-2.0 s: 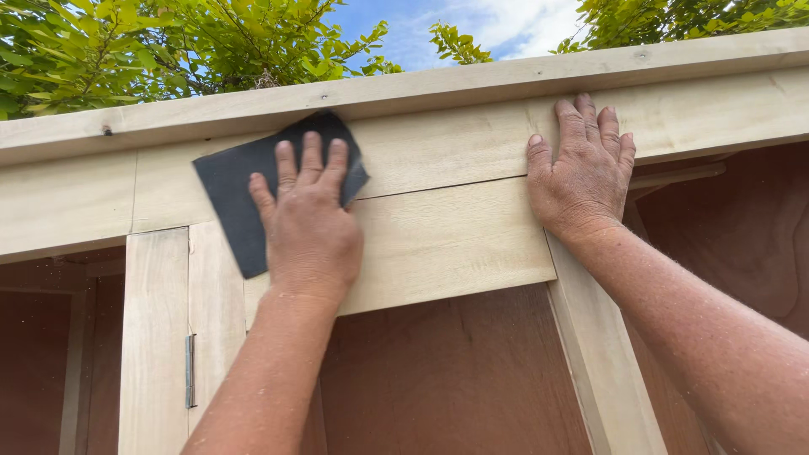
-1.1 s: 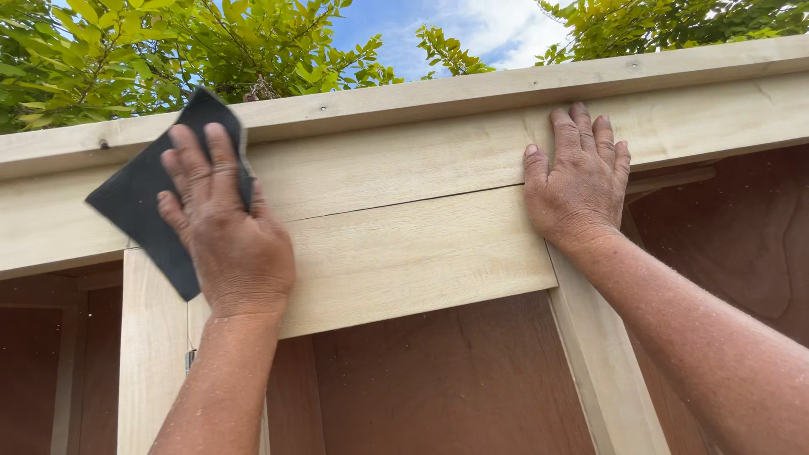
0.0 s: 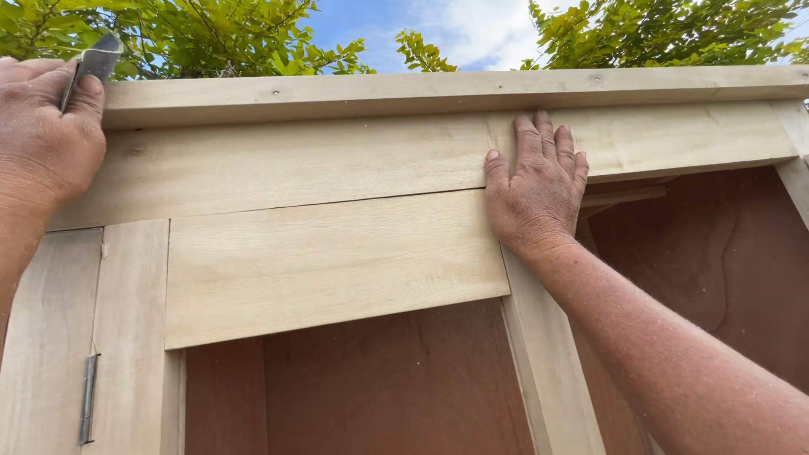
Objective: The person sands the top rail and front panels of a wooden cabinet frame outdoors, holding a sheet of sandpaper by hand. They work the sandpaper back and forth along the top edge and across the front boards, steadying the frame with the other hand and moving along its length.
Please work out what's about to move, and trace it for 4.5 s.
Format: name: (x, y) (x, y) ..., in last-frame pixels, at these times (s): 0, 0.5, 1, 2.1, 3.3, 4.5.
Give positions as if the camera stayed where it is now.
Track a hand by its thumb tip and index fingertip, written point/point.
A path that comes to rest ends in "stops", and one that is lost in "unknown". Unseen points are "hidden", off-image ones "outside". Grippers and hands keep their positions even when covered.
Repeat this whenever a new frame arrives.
dark gray sandpaper sheet: (91, 66) (313, 96) (565, 86) (619, 89) (689, 77) (737, 68)
left hand: (104, 72)/(102, 55) (396, 89)/(380, 44) (599, 112)/(627, 61) (644, 118)/(681, 97) (717, 108)/(748, 93) (798, 79)/outside
right hand: (495, 155)/(527, 116) (568, 106)/(583, 70) (709, 97)/(713, 67) (726, 87)/(720, 62) outside outside

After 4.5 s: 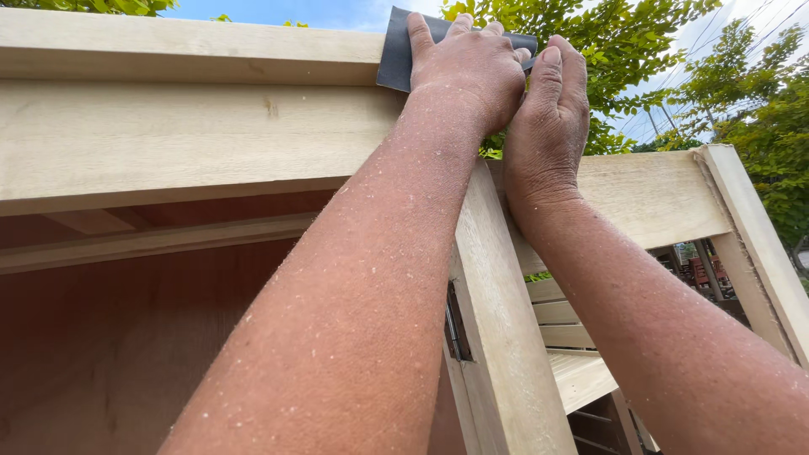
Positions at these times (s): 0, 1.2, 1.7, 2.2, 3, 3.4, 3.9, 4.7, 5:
dark gray sandpaper sheet: (449, 53) (443, 55) (437, 55) (430, 59) (379, 56) (321, 50) (337, 49) (448, 47) (215, 48)
left hand: (506, 70)/(535, 44) (516, 95)/(498, 53) (511, 68)/(492, 50) (505, 70)/(485, 41) (419, 100)/(463, 77) (373, 104)/(410, 88) (393, 104)/(417, 86) (508, 85)/(519, 79) (300, 101)/(321, 81)
right hand: (556, 18)/outside (565, 49)/(568, 27) (549, 53)/(549, 29) (535, 60)/(505, 64) (551, 58)/(518, 59) (574, 52)/(544, 43) (566, 38)/(526, 41) (562, 35)/(522, 37) (540, 53)/(524, 40)

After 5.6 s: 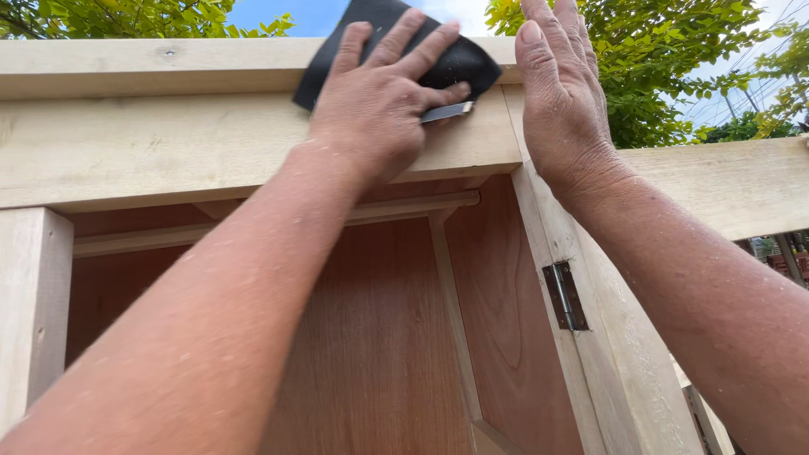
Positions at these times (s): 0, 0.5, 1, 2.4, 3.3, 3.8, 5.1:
dark gray sandpaper sheet: (396, 63) (454, 61) (299, 72) (309, 59) (309, 58) (236, 62) (87, 75)
left hand: (418, 95)/(471, 86) (497, 103)/(525, 92) (337, 127)/(382, 100) (341, 98)/(392, 92) (351, 105)/(382, 95) (264, 102)/(329, 98) (185, 136)/(207, 110)
right hand: (534, 40)/outside (534, 50)/(541, 7) (529, 45)/(536, 9) (511, 54)/(518, 32) (451, 117)/(494, 43) (460, 115)/(486, 38) (476, 117)/(517, 42)

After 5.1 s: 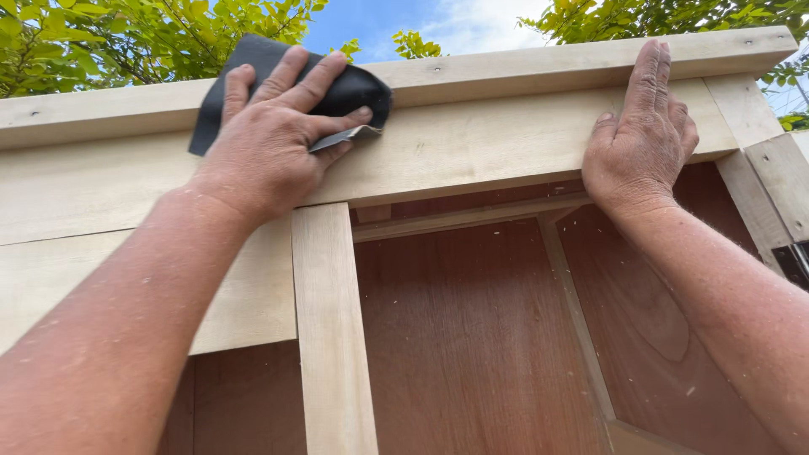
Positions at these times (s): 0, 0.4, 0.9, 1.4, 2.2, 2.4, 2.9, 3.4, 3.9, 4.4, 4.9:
dark gray sandpaper sheet: (288, 99) (311, 98) (363, 89) (232, 108) (162, 126) (66, 121) (252, 102) outside (258, 100) outside (403, 75)
left hand: (359, 146)/(371, 123) (371, 149)/(386, 127) (379, 136)/(432, 119) (261, 159)/(314, 127) (209, 172)/(245, 139) (147, 167)/(169, 136) (265, 146)/(324, 124) (46, 188)/(67, 158) (299, 131)/(338, 123) (83, 177)/(97, 146) (444, 104)/(484, 95)
right hand: (606, 114)/(662, 37) (516, 116)/(556, 49) (456, 68)/(502, 39) (388, 102)/(442, 63) (380, 105)/(449, 61) (386, 104)/(457, 61) (397, 103)/(463, 60) (395, 93)/(459, 54) (406, 90)/(457, 53) (430, 86)/(474, 51) (496, 73)/(514, 21)

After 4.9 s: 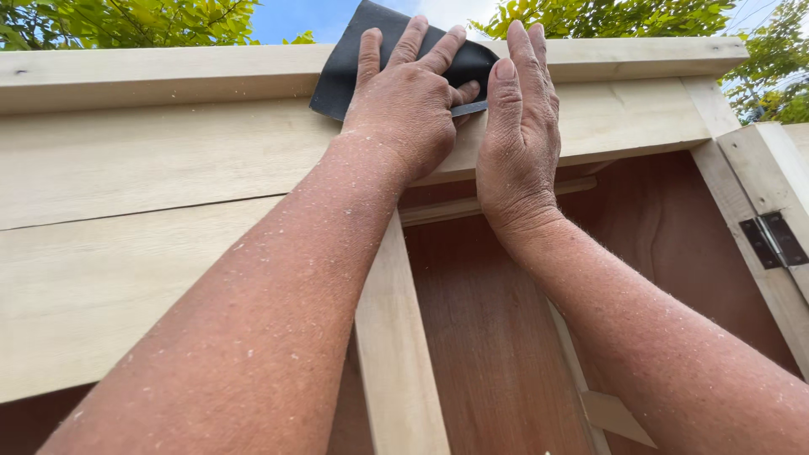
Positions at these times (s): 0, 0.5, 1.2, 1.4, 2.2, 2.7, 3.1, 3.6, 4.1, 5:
dark gray sandpaper sheet: (402, 66) (544, 53) (596, 50) (608, 47) (432, 59) (157, 73) outside (133, 86) (48, 124) outside
left hand: (443, 97)/(478, 90) (615, 87)/(635, 22) (667, 91)/(686, 29) (665, 111)/(695, 41) (489, 108)/(513, 56) (165, 119)/(251, 90) outside (159, 137)/(238, 87) (133, 175)/(160, 125) (39, 226)/(44, 160)
right hand: (506, 67)/(516, 20) (619, 47)/(615, 18) (663, 51)/(651, 32) (656, 54)/(652, 27) (504, 66)/(517, 10) (387, 129)/(425, 94) (405, 132)/(444, 94) (389, 139)/(439, 94) (379, 143)/(430, 96) (356, 164)/(397, 106)

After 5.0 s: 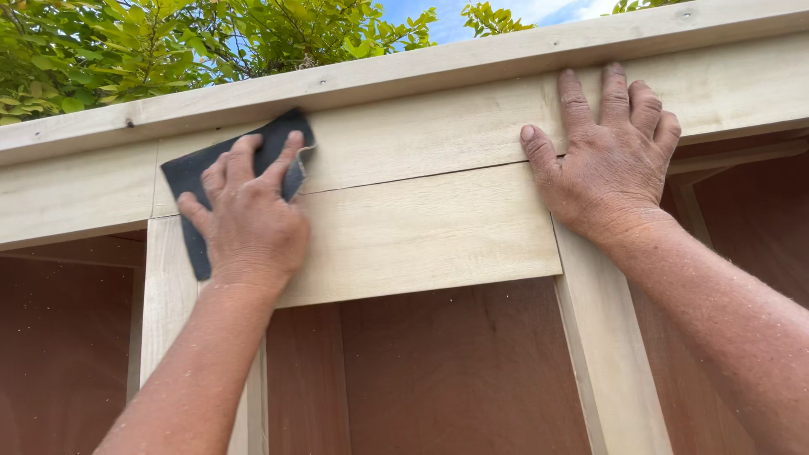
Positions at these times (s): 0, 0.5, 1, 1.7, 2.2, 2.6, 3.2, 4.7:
dark gray sandpaper sheet: (236, 187) (347, 164) (421, 167) (498, 176) (308, 190) (290, 192) (365, 177) (389, 176)
left hand: (294, 195)/(294, 146) (383, 184)/(402, 112) (464, 184)/(468, 121) (517, 200)/(536, 132) (377, 175)/(350, 121) (354, 167)/(337, 129) (413, 182)/(415, 122) (441, 177)/(442, 105)
right hand: (531, 136)/(572, 76) (536, 130)/(567, 75) (556, 112)/(566, 74) (605, 105)/(589, 75) (573, 129)/(574, 83) (565, 134)/(572, 84) (569, 132)/(571, 83) (614, 116)/(611, 66)

